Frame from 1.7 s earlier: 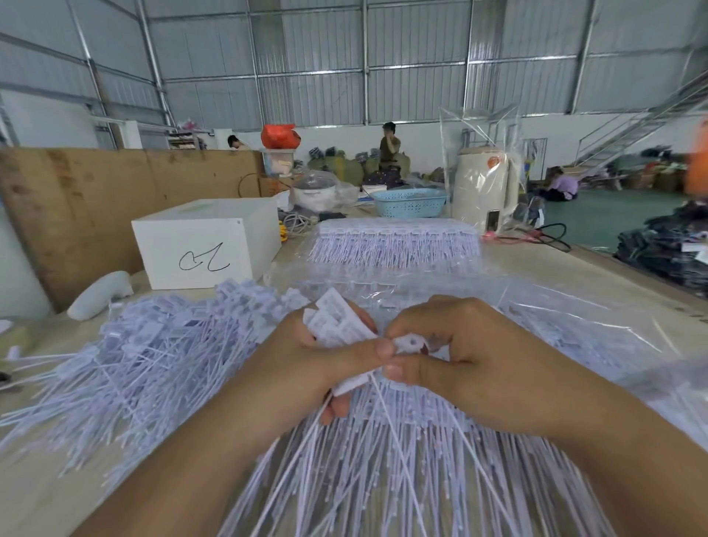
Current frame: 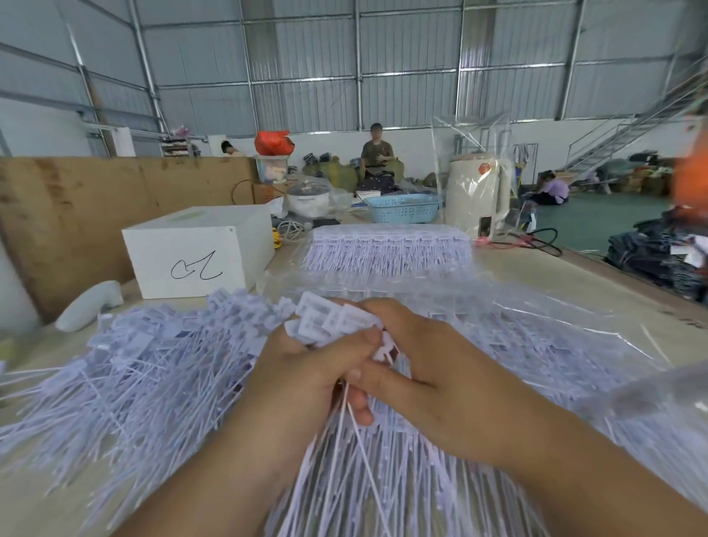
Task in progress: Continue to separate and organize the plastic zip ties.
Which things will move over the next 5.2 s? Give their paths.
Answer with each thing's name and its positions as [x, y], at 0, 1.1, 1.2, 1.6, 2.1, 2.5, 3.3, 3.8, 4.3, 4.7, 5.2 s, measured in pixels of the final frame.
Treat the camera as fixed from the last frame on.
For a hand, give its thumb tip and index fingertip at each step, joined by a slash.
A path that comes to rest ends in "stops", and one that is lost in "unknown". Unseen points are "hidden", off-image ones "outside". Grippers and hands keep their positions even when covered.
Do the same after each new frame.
bunch of white plastic zip ties: [337, 354] [338, 358] [338, 357] [341, 355] [321, 339] [306, 342] [294, 324] [207, 316] [339, 343] [340, 350] [334, 354]
left hand: [385, 343]/[380, 346] [389, 371]/[374, 333] [383, 374]/[369, 330] [386, 366]/[371, 335] [349, 304]/[343, 340] [347, 318]/[342, 332] [330, 291]/[320, 287] [247, 288]/[240, 294] [349, 297]/[362, 309] [394, 368]/[385, 333] [385, 361]/[366, 328]
right hand: [347, 361]/[335, 328] [359, 381]/[363, 382] [359, 389]/[354, 383] [363, 382]/[363, 381] [354, 334]/[362, 345] [370, 337]/[368, 344] [358, 324]/[362, 343] [385, 321]/[394, 342] [334, 355]/[347, 262] [340, 369]/[341, 283] [368, 363]/[380, 377]

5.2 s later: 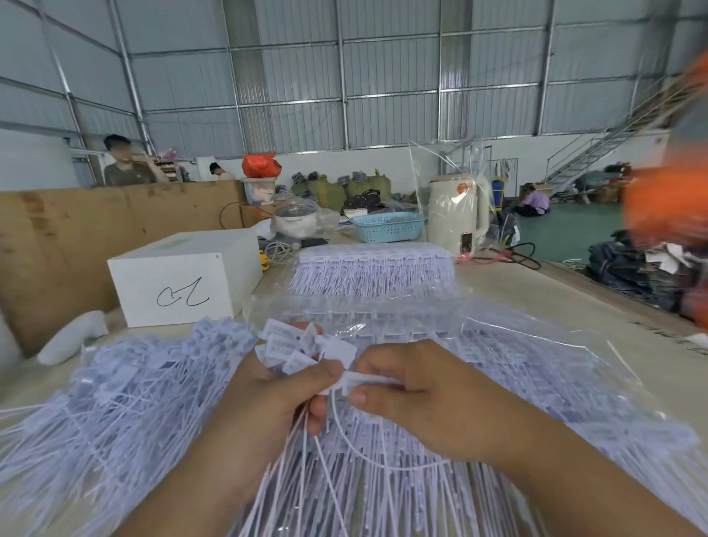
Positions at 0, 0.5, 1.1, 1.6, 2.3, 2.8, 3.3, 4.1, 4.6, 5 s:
bunch of white plastic zip ties: [312, 382] [294, 373] [319, 385] [317, 386] [299, 377] [349, 382] [346, 388] [296, 368] [307, 375] [318, 373]
left hand: [360, 387]/[342, 354] [317, 338]/[312, 347] [353, 366]/[350, 348] [360, 384]/[341, 366] [328, 343]/[335, 350] [401, 405]/[393, 342] [381, 402]/[384, 356] [329, 347]/[314, 313] [343, 346]/[323, 319] [350, 368]/[325, 317]
right hand: [346, 389]/[358, 402] [358, 320]/[365, 354] [323, 390]/[331, 334] [329, 383]/[352, 427] [376, 314]/[369, 355] [374, 326]/[363, 351] [357, 319]/[354, 346] [260, 477]/[252, 400] [285, 471]/[280, 465] [325, 451]/[295, 441]

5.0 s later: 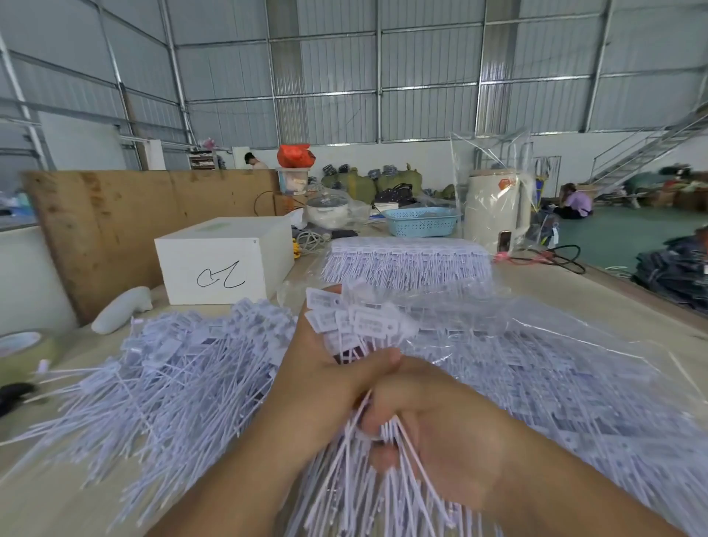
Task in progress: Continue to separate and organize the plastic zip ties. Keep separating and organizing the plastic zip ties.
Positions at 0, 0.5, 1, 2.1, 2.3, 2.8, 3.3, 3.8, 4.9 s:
bunch of white plastic zip ties: [360, 360] [412, 339] [246, 293] hidden hidden hidden hidden hidden hidden
strip of white plastic zip ties: hidden hidden [391, 410] [394, 418] [387, 414] [394, 393] [407, 407] [425, 371] [380, 359]
left hand: [390, 358]/[366, 305] [430, 414]/[431, 346] [266, 317]/[253, 318] [354, 396]/[375, 403] [360, 384]/[376, 382] [366, 367]/[375, 348] [370, 375]/[378, 357] [343, 362]/[341, 359] [366, 325]/[356, 337]
right hand: [367, 436]/[339, 424] [394, 326]/[370, 342] [362, 386]/[359, 366] [417, 396]/[403, 380] [399, 401]/[389, 372] [423, 365]/[405, 357] [439, 395]/[418, 364] [449, 352]/[406, 323] [430, 372]/[400, 356]

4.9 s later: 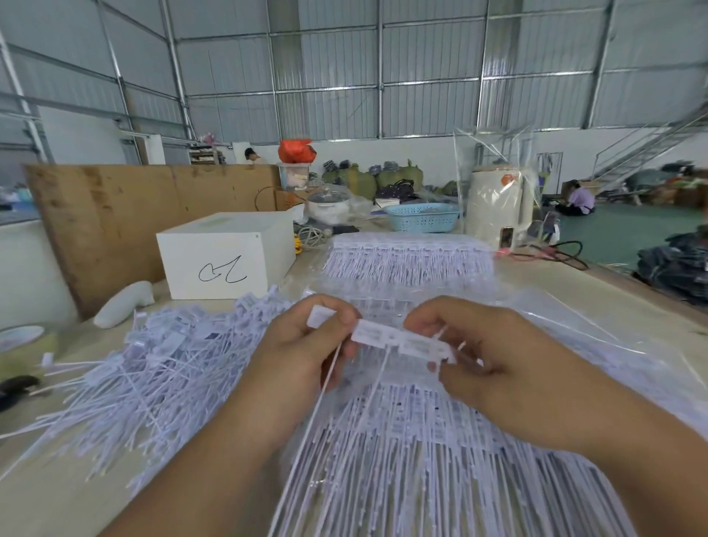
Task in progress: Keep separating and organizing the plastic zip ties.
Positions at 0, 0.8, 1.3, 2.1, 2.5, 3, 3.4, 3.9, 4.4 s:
strip of white plastic zip ties: [385, 352] [383, 355] [383, 367] [386, 373] [376, 352] [368, 350] [384, 379] [381, 372] [382, 359]
left hand: [370, 319]/[360, 330] [372, 300]/[364, 338] [369, 314]/[382, 347] [392, 343]/[393, 363] [370, 302]/[384, 322] [325, 298]/[344, 305] [395, 321]/[403, 357] [388, 325]/[380, 346] [388, 318]/[382, 338]
right hand: [434, 366]/[404, 349] [376, 347]/[371, 367] [372, 372]/[386, 366] [395, 376]/[418, 405] [383, 334]/[381, 376] [425, 315]/[424, 342] [377, 381]/[370, 314] [383, 367]/[396, 391] [385, 344]/[400, 350]

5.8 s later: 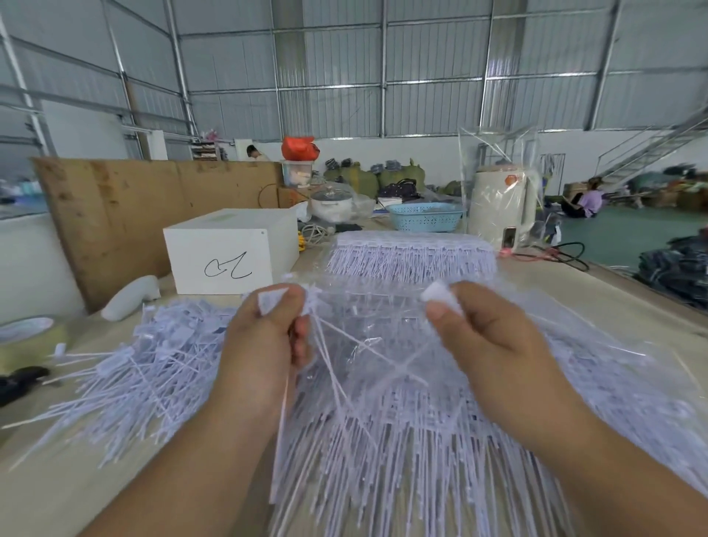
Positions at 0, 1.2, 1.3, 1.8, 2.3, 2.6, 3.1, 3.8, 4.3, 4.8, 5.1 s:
strip of white plastic zip ties: [343, 338] [344, 331] [348, 335] [394, 361] [389, 351] [387, 354] [367, 344] [368, 346] [372, 330] [368, 339] [376, 353]
left hand: [304, 288]/[305, 290] [320, 294]/[307, 304] [308, 292]/[300, 305] [409, 321]/[408, 326] [426, 341]/[412, 324] [402, 333]/[390, 294] [382, 318]/[377, 320] [395, 323]/[394, 318] [389, 300]/[397, 296] [380, 299]/[383, 314] [416, 362]/[390, 348]
right hand: [434, 302]/[442, 329] [454, 270]/[481, 322] [432, 294]/[455, 340] [381, 355]/[377, 339] [381, 348]/[377, 327] [372, 378]/[384, 300] [392, 352]/[406, 371] [390, 350]/[408, 381] [396, 324]/[382, 358] [376, 345]/[395, 345] [371, 367]/[386, 328]

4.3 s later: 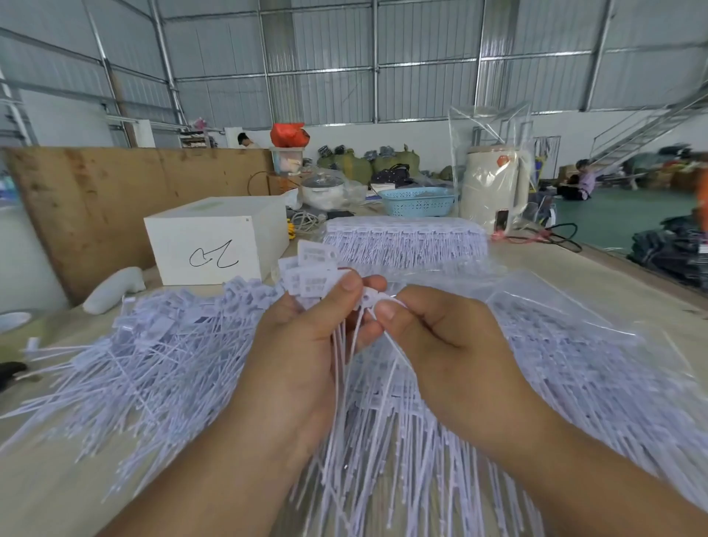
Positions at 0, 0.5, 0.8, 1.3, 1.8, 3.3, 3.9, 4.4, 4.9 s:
strip of white plastic zip ties: [348, 312] [345, 322] [354, 337] [352, 340] [338, 323] [352, 334] [357, 349] [361, 333] [335, 296]
left hand: [365, 280]/[374, 277] [356, 280]/[362, 296] [395, 344]/[371, 331] [369, 324]/[365, 314] [350, 288]/[352, 282] [365, 299]/[369, 309] unknown
right hand: [374, 305]/[359, 341] [354, 328]/[373, 327] [351, 351]/[365, 310] [364, 348]/[389, 382] [410, 271]/[410, 321] [365, 326]/[401, 364] [355, 352]/[362, 384] [361, 343]/[349, 360] [360, 305]/[368, 361]

